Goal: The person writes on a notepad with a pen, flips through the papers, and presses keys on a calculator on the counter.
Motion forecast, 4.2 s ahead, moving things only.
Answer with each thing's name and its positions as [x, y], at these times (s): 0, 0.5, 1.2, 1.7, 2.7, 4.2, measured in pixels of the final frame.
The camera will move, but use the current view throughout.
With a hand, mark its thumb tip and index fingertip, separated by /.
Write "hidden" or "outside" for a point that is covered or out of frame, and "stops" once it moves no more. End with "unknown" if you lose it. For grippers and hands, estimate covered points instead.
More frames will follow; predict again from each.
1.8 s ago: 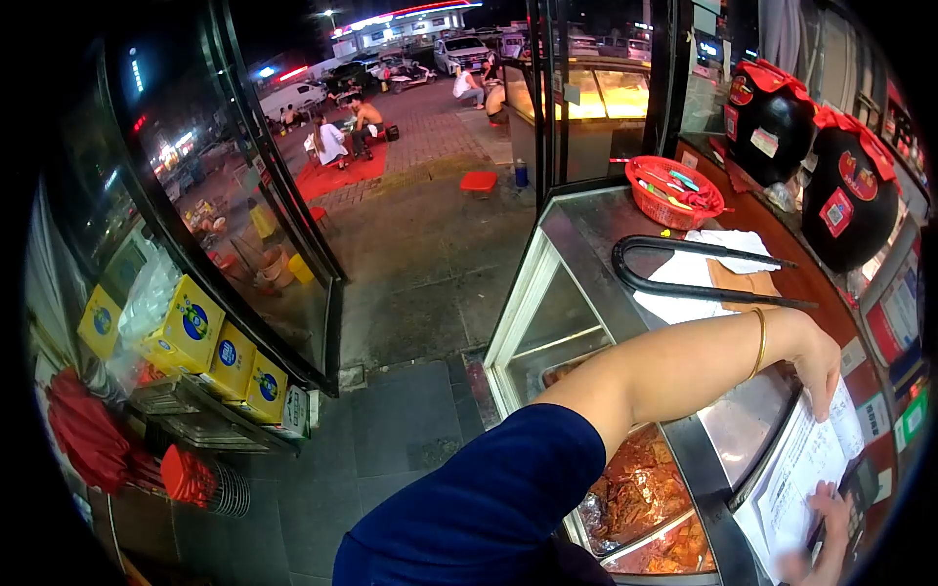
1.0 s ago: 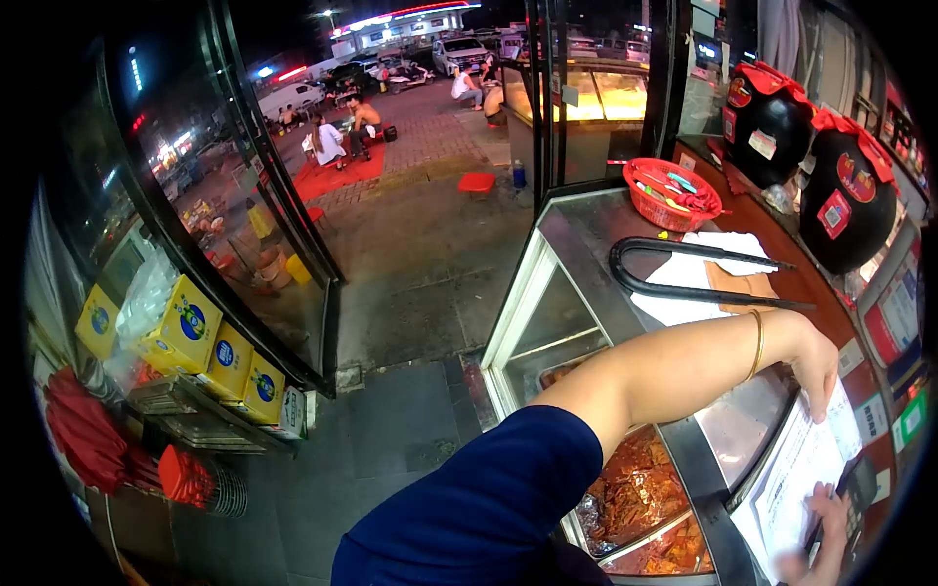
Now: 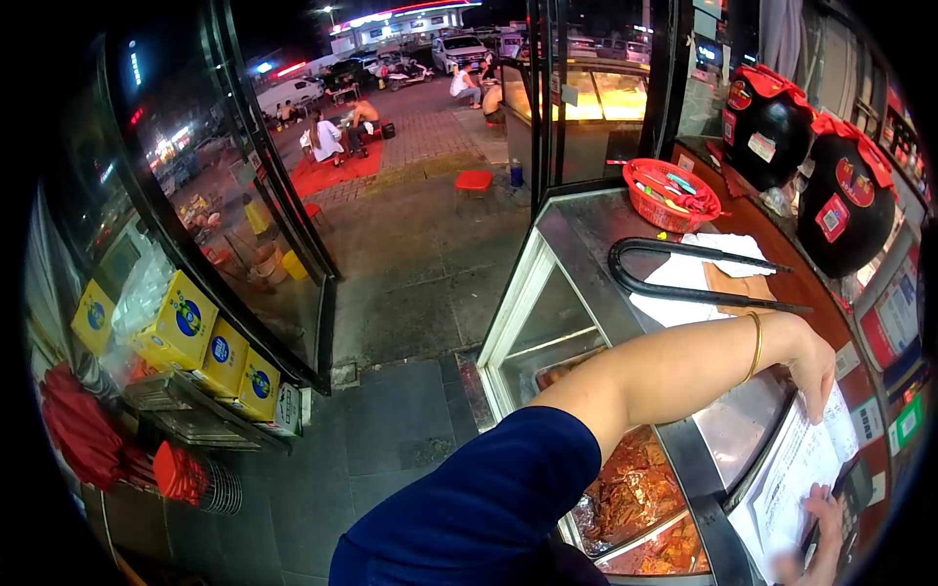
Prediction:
black pen: [809, 541] [809, 539] [810, 538] [810, 538] [829, 531] hidden
left hand: [806, 426]/[808, 414] [806, 428]/[808, 415] [807, 428]/[809, 416] [806, 428]/[808, 416] [821, 424]/[803, 418] [840, 380]/[839, 378]
right hand: [781, 555]/[816, 497] [785, 548]/[815, 511] [784, 549]/[816, 495] [790, 543]/[816, 509] [830, 520]/[830, 503] unknown

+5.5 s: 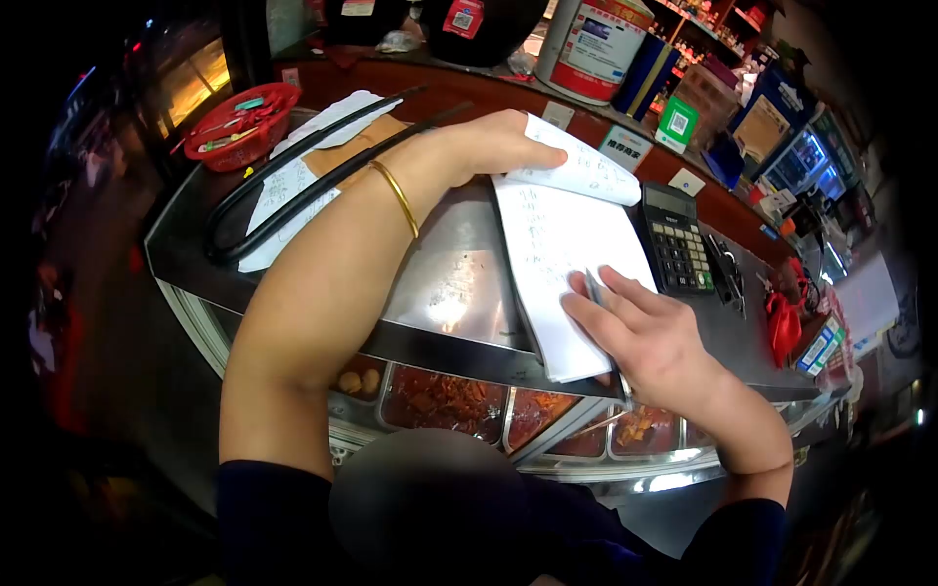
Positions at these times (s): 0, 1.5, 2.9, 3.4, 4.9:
white paper notepad: [569, 249] [564, 281] stops
black pen: [607, 331] [604, 186] [611, 190] [622, 195] [628, 195]
left hand: [560, 162]/[554, 154] [525, 203]/[539, 174] [535, 209]/[549, 173] stops
right hand: [600, 352]/[576, 299] [562, 188]/[566, 196] [567, 197]/[571, 200] [575, 202]/[581, 206] [583, 206]/[587, 208]

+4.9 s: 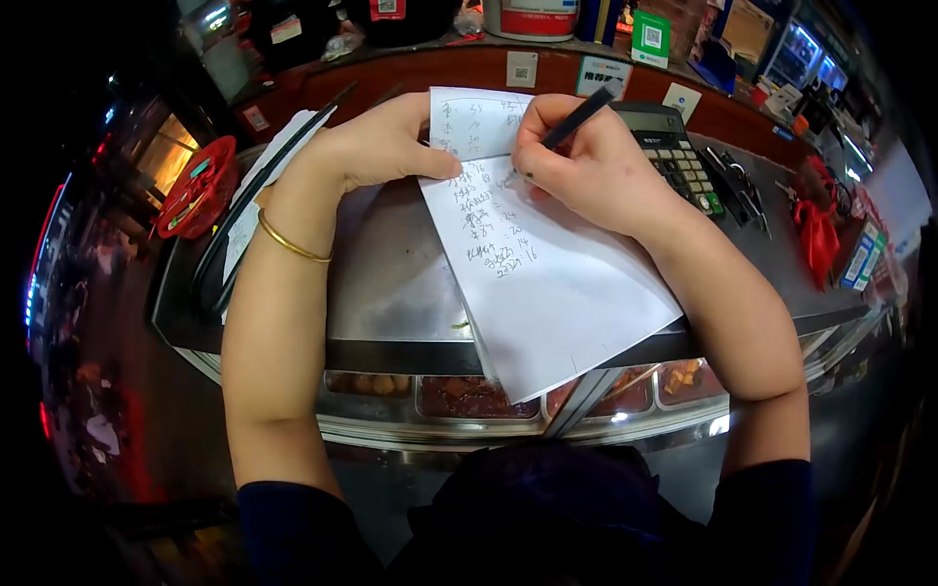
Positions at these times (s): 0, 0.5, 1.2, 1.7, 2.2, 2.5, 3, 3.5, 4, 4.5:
white paper notepad: [535, 252] [539, 246] [539, 246] [538, 245] [537, 234] [531, 238] [534, 236] [533, 234] [532, 236] [531, 228]
black pen: [567, 127] [567, 133] [562, 135] [593, 114] [622, 196] [600, 225] [602, 229] [606, 232] [613, 243] [612, 243]
left hand: [464, 178]/[480, 130] [466, 175]/[481, 128] [464, 175]/[480, 128] [459, 175]/[480, 128] [460, 175]/[474, 127] [461, 175]/[474, 130] [461, 176]/[469, 130] [462, 178]/[468, 128] [466, 178]/[475, 130] [474, 150]/[468, 100]
right hand: [514, 158]/[523, 158] [511, 161]/[526, 170] [514, 169]/[523, 174] [530, 138]/[537, 144] [592, 205]/[563, 183] [586, 238]/[546, 215] [585, 241]/[554, 231] [590, 246]/[559, 240] [604, 250]/[570, 251] [599, 259]/[569, 255]

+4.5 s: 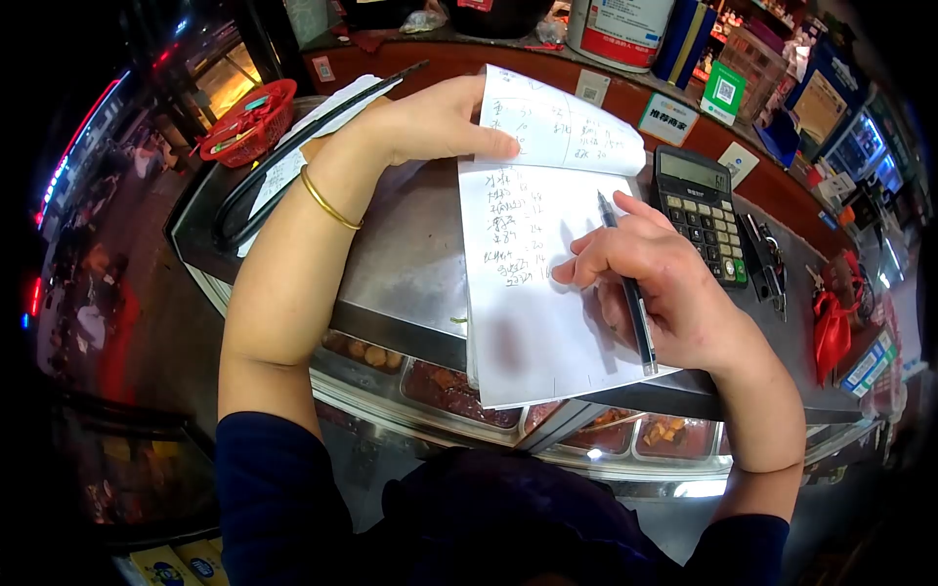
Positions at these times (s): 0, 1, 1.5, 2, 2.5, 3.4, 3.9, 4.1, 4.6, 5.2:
white paper notepad: [557, 246] [558, 262] [559, 263] [560, 264] [551, 241] [567, 269] [567, 269] [567, 269] [567, 269] hidden
black pen: [627, 283] [606, 266] [606, 266] [606, 266] [606, 266] hidden hidden hidden hidden hidden
left hand: [520, 157]/[528, 107] [476, 178]/[523, 80] [473, 198]/[529, 86] [476, 217]/[545, 107] [492, 89]/[472, 83] [426, 378]/[453, 407] [427, 540]/[438, 530] [386, 568]/[393, 552] outside outside
right hand: [611, 294]/[581, 283] [643, 259]/[622, 233] [640, 252]/[633, 224] [637, 255]/[636, 225] [663, 228]/[636, 200] [815, 194]/[811, 186] [800, 242]/[799, 217] [428, 553]/[428, 552] outside/[320, 583] outside

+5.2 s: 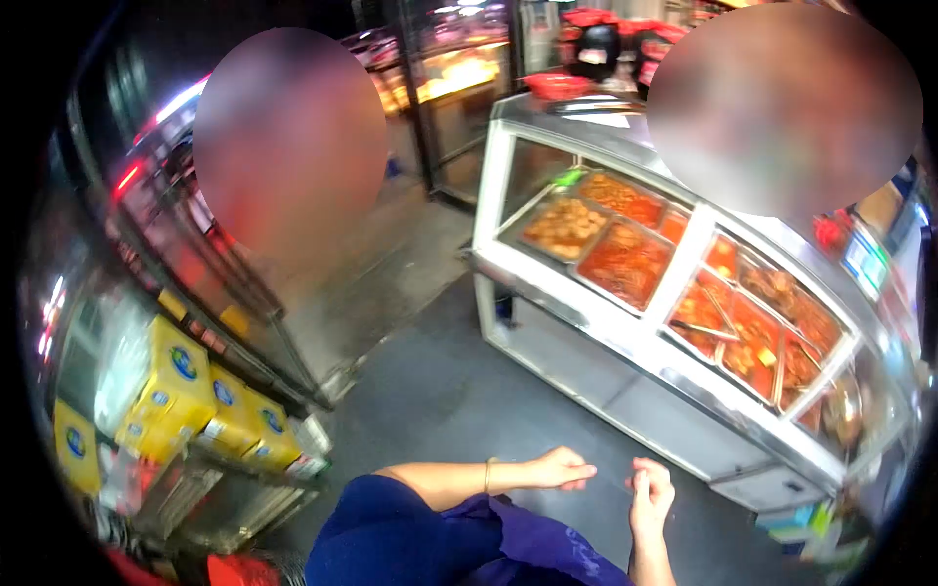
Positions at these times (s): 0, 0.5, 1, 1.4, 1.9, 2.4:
left hand: [593, 473]/[585, 483] [612, 565]/[603, 548] [715, 524]/[710, 519] unknown
right hand: [638, 474]/[628, 484] outside outside unknown

